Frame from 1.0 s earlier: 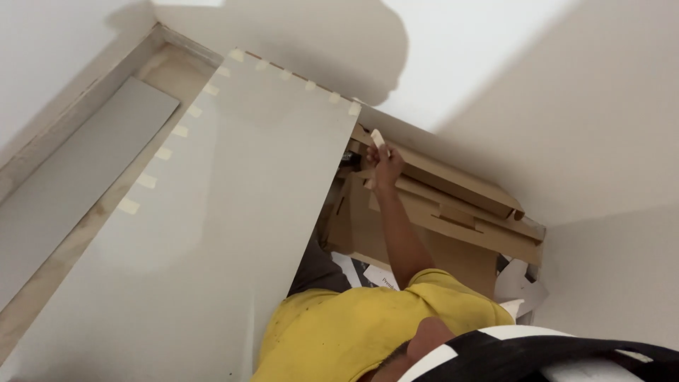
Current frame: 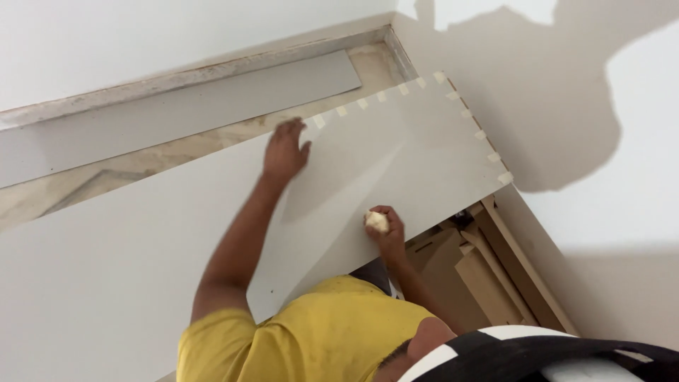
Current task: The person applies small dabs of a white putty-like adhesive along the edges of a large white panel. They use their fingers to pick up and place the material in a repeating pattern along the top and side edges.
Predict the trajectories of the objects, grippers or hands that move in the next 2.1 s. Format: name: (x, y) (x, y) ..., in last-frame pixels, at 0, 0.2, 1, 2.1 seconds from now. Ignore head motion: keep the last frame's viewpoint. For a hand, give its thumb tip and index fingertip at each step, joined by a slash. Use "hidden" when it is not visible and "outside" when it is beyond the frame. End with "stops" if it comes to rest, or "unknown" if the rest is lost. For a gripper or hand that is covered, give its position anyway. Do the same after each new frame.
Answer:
small strip of masking tape: (293, 134) (299, 130) hidden (326, 127)
left hand: (307, 145)/(303, 128) (295, 139)/(293, 131) (293, 128)/(291, 124) (337, 136)/(320, 116)
right hand: (367, 224)/(372, 213) (363, 236)/(365, 215) (362, 241)/(365, 224) (371, 233)/(384, 208)

